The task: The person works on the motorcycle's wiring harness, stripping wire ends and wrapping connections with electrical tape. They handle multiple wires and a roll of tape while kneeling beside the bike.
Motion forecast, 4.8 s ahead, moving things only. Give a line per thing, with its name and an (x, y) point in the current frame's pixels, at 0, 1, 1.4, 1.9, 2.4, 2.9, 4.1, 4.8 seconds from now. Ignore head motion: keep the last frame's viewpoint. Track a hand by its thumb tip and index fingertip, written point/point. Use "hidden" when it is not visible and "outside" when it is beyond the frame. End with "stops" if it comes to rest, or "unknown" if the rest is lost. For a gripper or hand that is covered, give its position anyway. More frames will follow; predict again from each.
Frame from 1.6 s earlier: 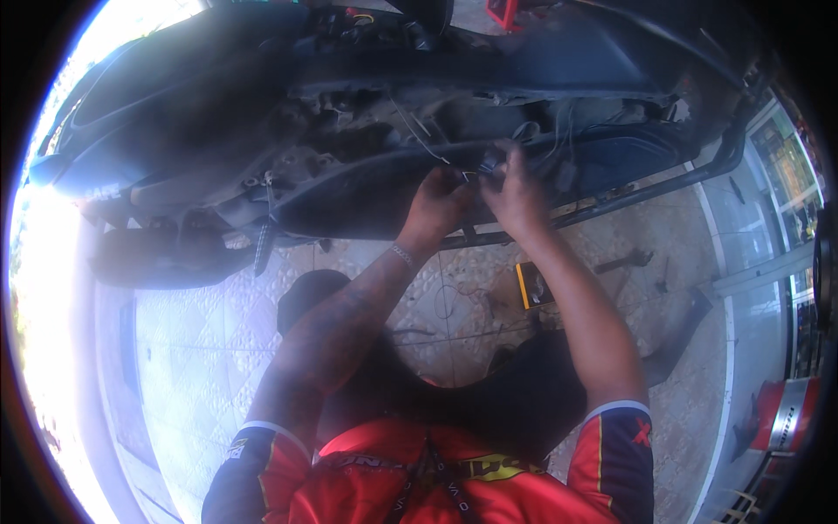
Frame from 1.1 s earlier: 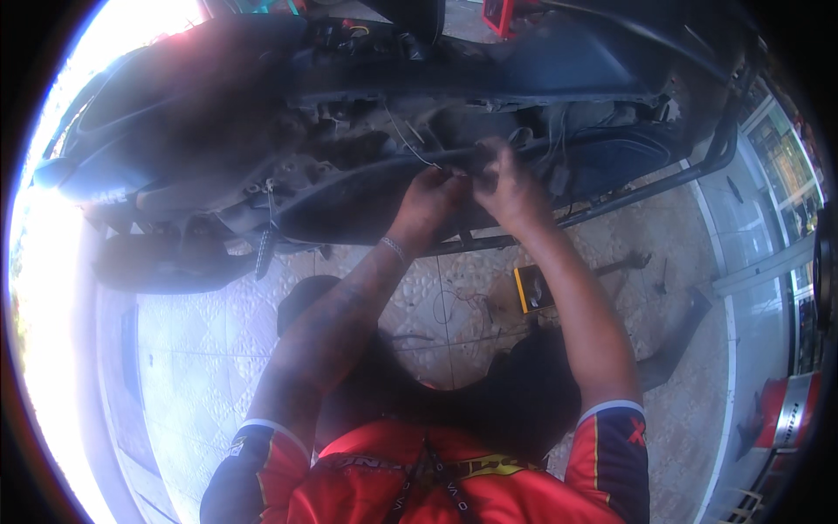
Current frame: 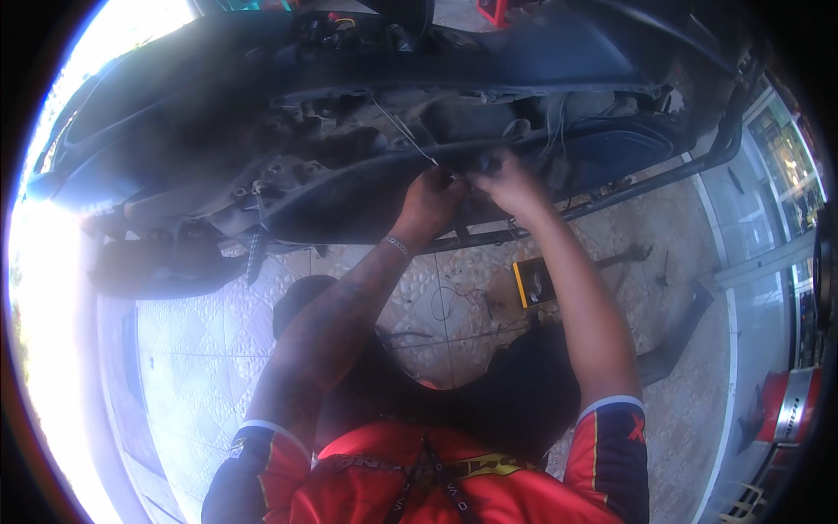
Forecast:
black electrical tape roll: (490, 164) (481, 178) (481, 186) (480, 186) (479, 188) (477, 179) (484, 187) (502, 196)
left hand: (463, 184)/(461, 180) (462, 182)/(459, 180) (461, 183)/(461, 182) (459, 183)/(457, 180) (458, 178)/(458, 179) (451, 173)/(455, 174) (447, 170)/(453, 170) (457, 172)/(461, 172)
right hand: (470, 174)/(488, 155) (472, 186)/(477, 176) (473, 202)/(474, 180) (468, 200)/(470, 185) (469, 199)/(474, 170) (472, 190)/(473, 162) (471, 190)/(477, 181) (508, 163)/(496, 173)

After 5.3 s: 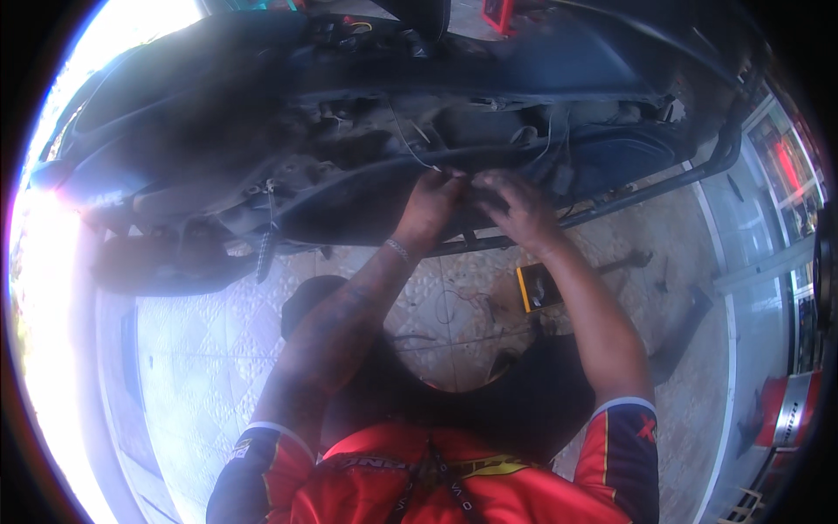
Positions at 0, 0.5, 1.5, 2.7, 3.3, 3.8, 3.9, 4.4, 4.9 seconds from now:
black electrical tape roll: (488, 198) (497, 201) (497, 175) (489, 190) (498, 204) (495, 189) (494, 188) (505, 175) (500, 184)
left hand: (461, 176)/(466, 177) (464, 178)/(468, 179) (472, 182)/(473, 185) (465, 186)/(465, 188) (476, 187)/(473, 186) stops
right hand: (487, 200)/(481, 176) (489, 202)/(481, 184) (489, 179)/(493, 177) (476, 196)/(474, 195) (485, 193)/(479, 198) (478, 202)/(472, 188) (477, 203)/(475, 187) (486, 186)/(492, 180) (484, 190)/(486, 182)

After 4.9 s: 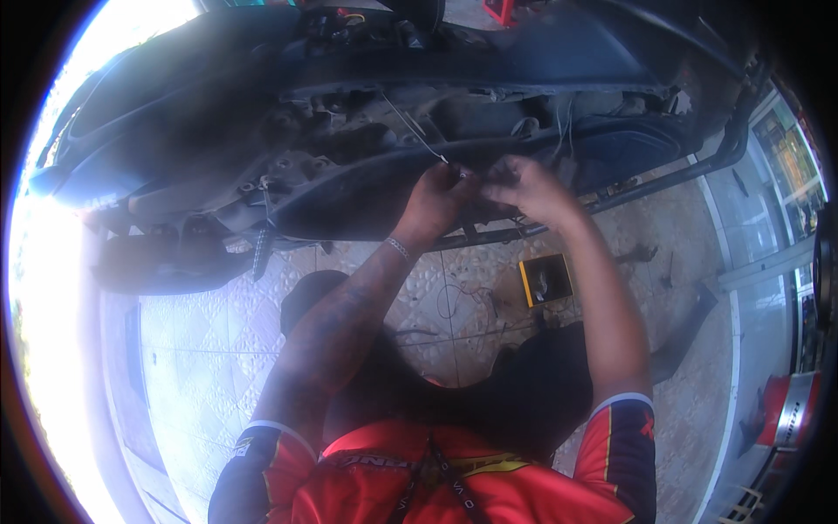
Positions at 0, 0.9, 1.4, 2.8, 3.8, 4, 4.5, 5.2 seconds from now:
black electrical tape roll: (500, 177) (495, 173) (495, 178) (494, 178) (497, 178) (504, 170) (502, 166) (493, 159)
right hand: (483, 183)/(486, 175) (484, 175)/(482, 173) (484, 175)/(487, 179) (477, 195)/(473, 183) (483, 189)/(489, 180) (491, 181)/(492, 176) (492, 177)/(490, 172) (484, 165)/(484, 160)

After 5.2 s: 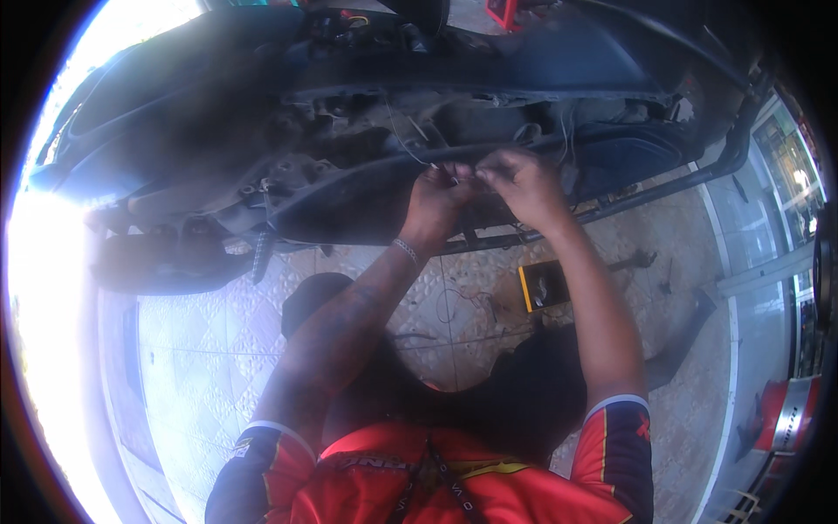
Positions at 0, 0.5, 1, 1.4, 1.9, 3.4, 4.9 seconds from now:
left hand: (474, 179)/(465, 170) (475, 186)/(469, 173) (479, 186)/(474, 180) (474, 180)/(472, 180) (469, 182)/(466, 180) (469, 171)/(471, 171) (475, 191)/(472, 191)

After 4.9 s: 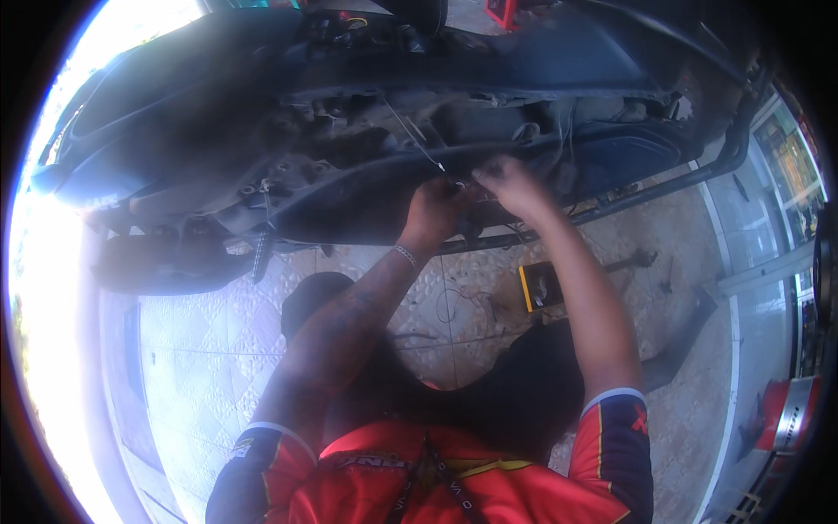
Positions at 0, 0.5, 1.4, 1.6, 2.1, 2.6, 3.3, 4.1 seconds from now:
left hand: (474, 191)/(471, 191) (466, 184)/(466, 187) (464, 185)/(457, 189) (468, 186)/(458, 189) (475, 187)/(470, 190) (470, 175)/(470, 177) stops
right hand: (478, 177)/(487, 174) (482, 190)/(485, 180) (478, 178)/(474, 168) (478, 187)/(475, 179) (471, 206)/(471, 190) (471, 189)/(478, 176) (475, 157)/(483, 161) (475, 177)/(480, 170)

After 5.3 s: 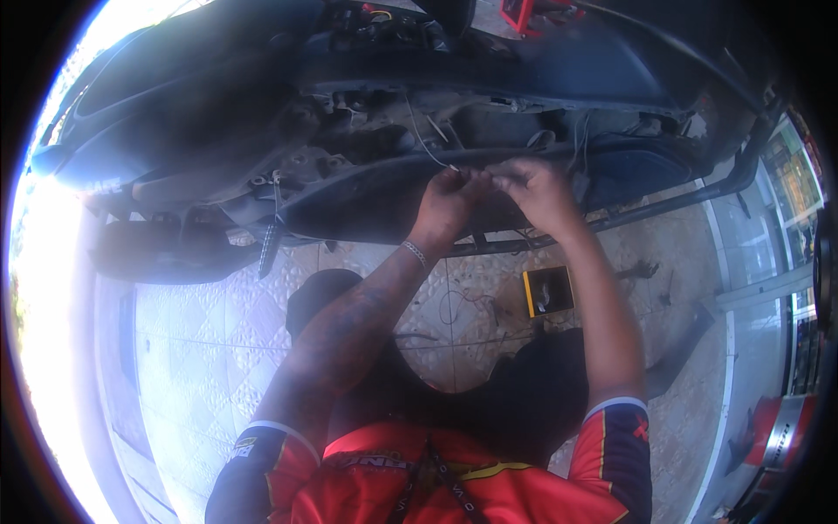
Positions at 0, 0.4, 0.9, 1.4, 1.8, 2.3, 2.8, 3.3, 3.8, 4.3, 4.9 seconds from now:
black electrical tape roll: (509, 176) (506, 162) (508, 169) (510, 171) (514, 176) (507, 164) (507, 172) (509, 178) (514, 171) (512, 172) (606, 306)
left hand: (484, 175)/(486, 181) (481, 170)/(482, 175) (484, 178)/(484, 181) (484, 177)/(484, 182) (485, 178)/(485, 184) (478, 167)/(481, 172) (481, 172)/(484, 174) (483, 174)/(485, 175) (481, 172)/(483, 175) (482, 173)/(481, 174) (454, 170)/(455, 168)
right hand: (500, 180)/(495, 174) (493, 161)/(488, 157) (497, 167)/(493, 167) (495, 171)/(498, 170) (497, 173)/(495, 177) (493, 159)/(494, 158) (494, 183)/(494, 167) (499, 190)/(505, 158) (504, 182)/(509, 169) (501, 184)/(509, 169) (594, 305)/(597, 306)

